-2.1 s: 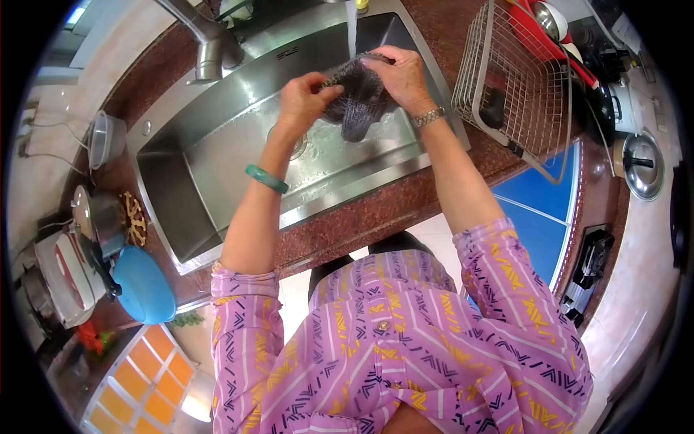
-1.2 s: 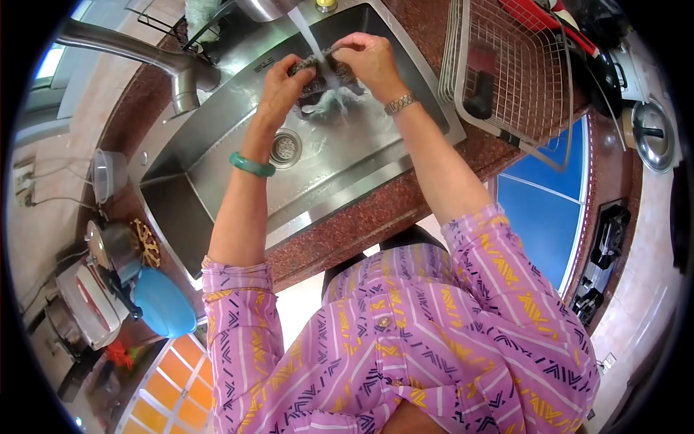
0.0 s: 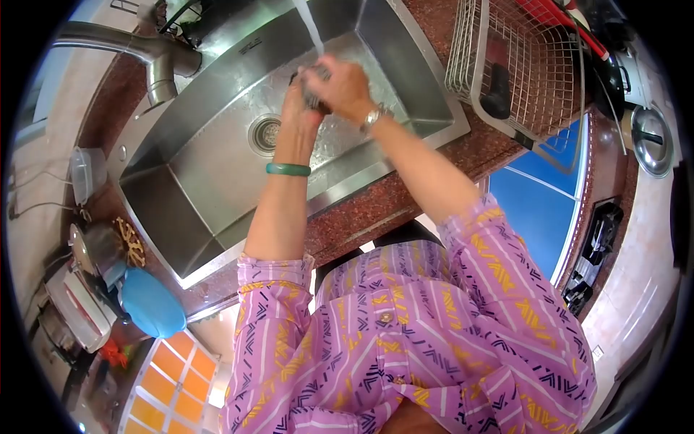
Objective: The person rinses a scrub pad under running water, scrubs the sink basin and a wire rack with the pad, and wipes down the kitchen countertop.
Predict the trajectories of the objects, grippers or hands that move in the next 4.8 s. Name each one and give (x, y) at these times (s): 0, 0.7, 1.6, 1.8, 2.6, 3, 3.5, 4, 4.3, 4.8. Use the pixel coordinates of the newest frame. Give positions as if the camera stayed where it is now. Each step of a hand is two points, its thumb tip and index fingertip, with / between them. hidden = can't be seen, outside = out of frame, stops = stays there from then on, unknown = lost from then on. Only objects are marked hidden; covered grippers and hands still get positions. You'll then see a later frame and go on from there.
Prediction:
grey knitted scrub pad: (313, 89) (328, 84) (323, 79) (309, 83) (307, 84) (307, 78) (298, 101) (275, 119) (253, 145) (239, 164)
left hand: (296, 66)/(309, 70) (309, 75)/(318, 74) (304, 58)/(312, 68) (298, 71)/(300, 76) (299, 64)/(316, 66) (295, 69)/(306, 69) (289, 88)/(311, 94) (254, 120)/(271, 111) (255, 143)/(258, 133) (234, 153)/(251, 156)
right hand: (309, 77)/(320, 71) (340, 44)/(350, 50) (330, 48)/(340, 55) (305, 90)/(314, 77) (308, 82)/(319, 84) (313, 83)/(322, 80) (301, 105)/(288, 94) (277, 99)/(278, 107) (229, 124)/(226, 119) (212, 135)/(210, 126)

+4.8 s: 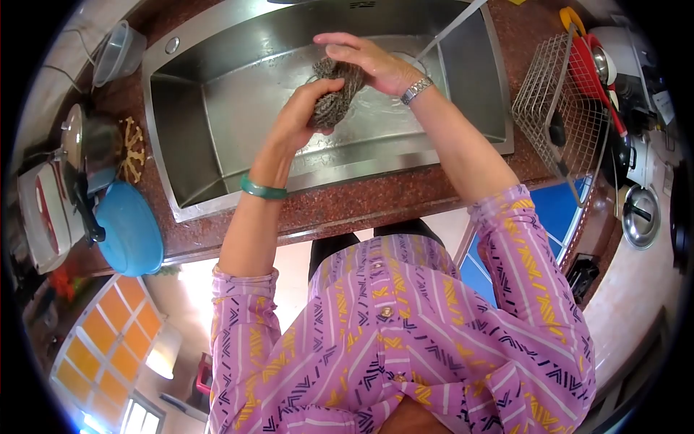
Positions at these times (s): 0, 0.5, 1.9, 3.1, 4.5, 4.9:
grey knitted scrub pad: (334, 93) (325, 97) (334, 104) (343, 92) (471, 116) (438, 118)
left hand: (339, 80)/(346, 93) (333, 85)/(335, 102) (335, 120)/(326, 97) (337, 95)/(329, 84) (335, 1)/(330, 9) (415, 101)/(410, 103)
right hand: (329, 51)/(314, 46) (338, 71)/(334, 58) (350, 115)/(346, 108) (340, 113)/(348, 104) (491, 118)/(488, 113) (438, 112)/(426, 108)

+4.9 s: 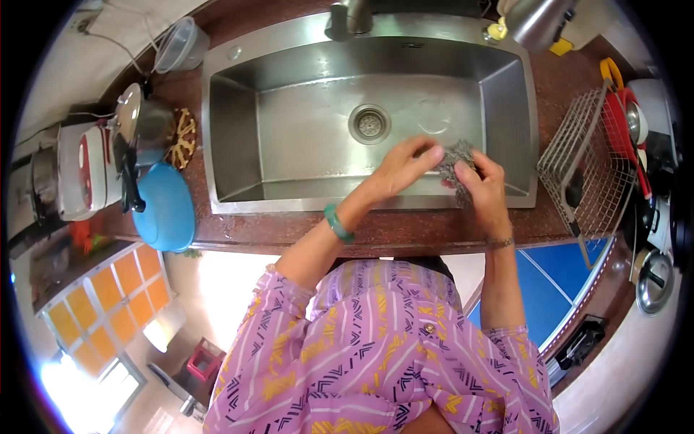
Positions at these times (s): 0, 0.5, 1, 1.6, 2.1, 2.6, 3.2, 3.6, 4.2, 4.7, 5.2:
grey knitted scrub pad: (458, 168) (356, 156) (309, 158) (356, 78) (306, 172) (259, 238) (354, 200) (342, 205) (327, 204) (313, 207) (296, 211)
steel pull-out faucet spray head: (537, 22) (537, 22) (537, 22) (534, 26) (497, 50) (419, 19) (464, 55) (482, 39) (476, 35) stops
left hand: (439, 150)/(437, 150) (347, 164)/(345, 145) (293, 136)/(299, 130) (358, 27)/(353, 28) (291, 131)/(290, 119) (229, 218)/(238, 218) (378, 144)/(369, 144) (359, 157)/(352, 162) (335, 160)/(332, 164) (316, 165)/(315, 171) (296, 172)/(294, 175)
right hand: (457, 164)/(448, 158) (401, 156)/(399, 142) (510, 156)/(510, 142) (558, 13)/(564, 4) (493, 49)/(511, 38) (402, 21)/(426, 9) (475, 62)/(476, 32) (523, 65)/(503, 16) (495, 69)/(490, 27) (478, 68)/(489, 28) (478, 65)/(494, 37)

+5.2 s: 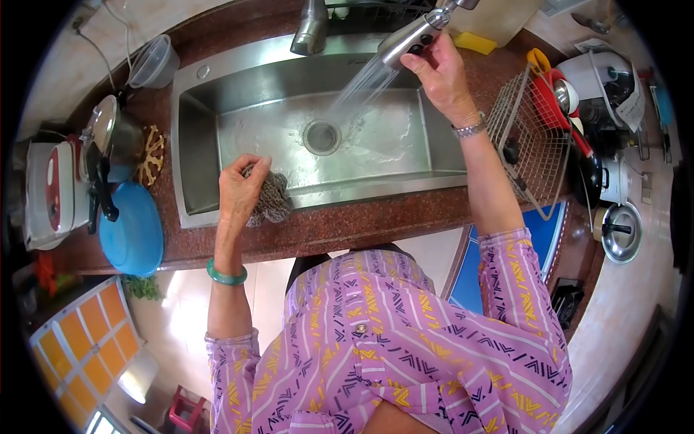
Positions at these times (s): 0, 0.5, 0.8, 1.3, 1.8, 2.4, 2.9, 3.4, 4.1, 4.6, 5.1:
grey knitted scrub pad: (269, 197) (250, 214) (236, 231) (233, 240) stops
steel pull-out faucet spray head: (409, 39) (391, 34) (376, 32) (365, 37) (349, 43) (349, 29) (355, 27) (357, 25) (383, 32) (419, 41) hidden
left hand: (268, 161)/(265, 167) (237, 188)/(235, 192) (216, 215)/(215, 221) (209, 230)/(212, 234) (211, 234)/(215, 237) (215, 231)/(218, 234) stops
right hand: (404, 56)/(415, 37) (381, 52)/(389, 27) (366, 51)/(379, 21) (363, 56)/(369, 28) (350, 62)/(354, 37) (336, 53)/(355, 16) (348, 45)/(361, 12) (347, 42)/(366, 13) (367, 43)/(386, 15) (415, 45)/(431, 19) (447, 52)/(454, 16)

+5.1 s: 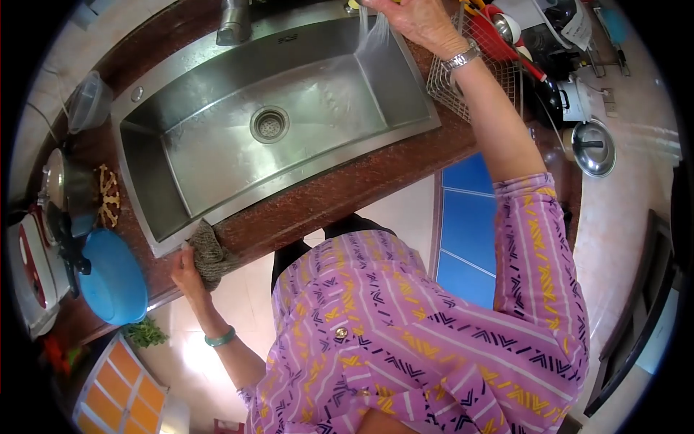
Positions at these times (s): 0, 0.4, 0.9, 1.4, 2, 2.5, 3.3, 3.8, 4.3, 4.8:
grey knitted scrub pad: (209, 255) (210, 255) (211, 256) (213, 255) (210, 253) (211, 253) (209, 213) (204, 118) (212, 96) (216, 95)
steel pull-out faucet spray head: hidden hidden hidden (334, 42) (294, 32) (297, 3) outside outside (283, 3) (291, 1)
steel faucet lever handle: (230, 37) (230, 37) (230, 37) (230, 37) (230, 37) (230, 37) (230, 37) (230, 37) (200, 49) (200, 49)
left hand: (186, 247)/(194, 249) (184, 247)/(192, 249) (184, 246)/(193, 248) (187, 247)/(194, 247) (187, 244)/(194, 247) (188, 246)/(194, 250) (188, 177)/(190, 179) (206, 68)/(189, 60) (210, 49)/(206, 51) (210, 49)/(202, 58)
right hand: outside (380, 7)/outside (365, 19)/outside (320, 19)/outside (287, 16)/outside (297, 16)/outside (314, 11)/outside (307, 12)/outside outside (285, 2)/outside

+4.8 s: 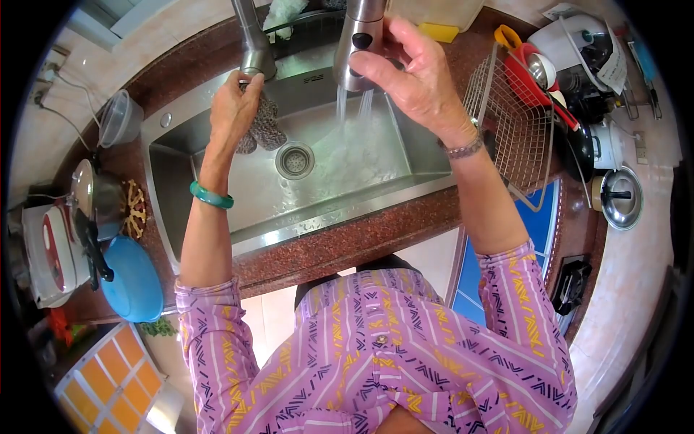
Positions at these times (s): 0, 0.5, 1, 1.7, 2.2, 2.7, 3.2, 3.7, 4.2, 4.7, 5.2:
grey knitted scrub pad: (264, 125) (274, 122) (289, 123) (291, 149) (362, 186) (374, 251) (243, 274) (163, 273) (155, 282) (196, 314) (184, 306)
steel pull-out faucet spray head: (359, 54) (365, 49) (382, 44) (380, 27) stops
wire rack with a knife: (510, 127) (510, 127) (510, 127) (505, 129) (498, 138) (470, 193) (313, 210) (210, 198) (199, 186) (209, 181) (205, 186)
left hand: (260, 77)/(250, 83) (273, 73)/(257, 80) (289, 69)/(269, 81) (253, 118)/(274, 119) (368, 140)/(372, 148) (414, 217)/(407, 210) (249, 235)/(252, 240) (161, 237)/(162, 245) (142, 249)/(142, 243) (185, 286)/(191, 280) (163, 278)/(177, 271)
right hand: (356, 60)/(356, 41) (364, 45)/(366, 23) (389, 23)/(388, 3) (531, 182)/(534, 186) (527, 201)/(527, 190) (521, 263)/(523, 240) (403, 254)/(397, 228) (275, 219)/(268, 197) (245, 221)/(241, 203) (252, 217)/(259, 212) (250, 222)/(255, 212)

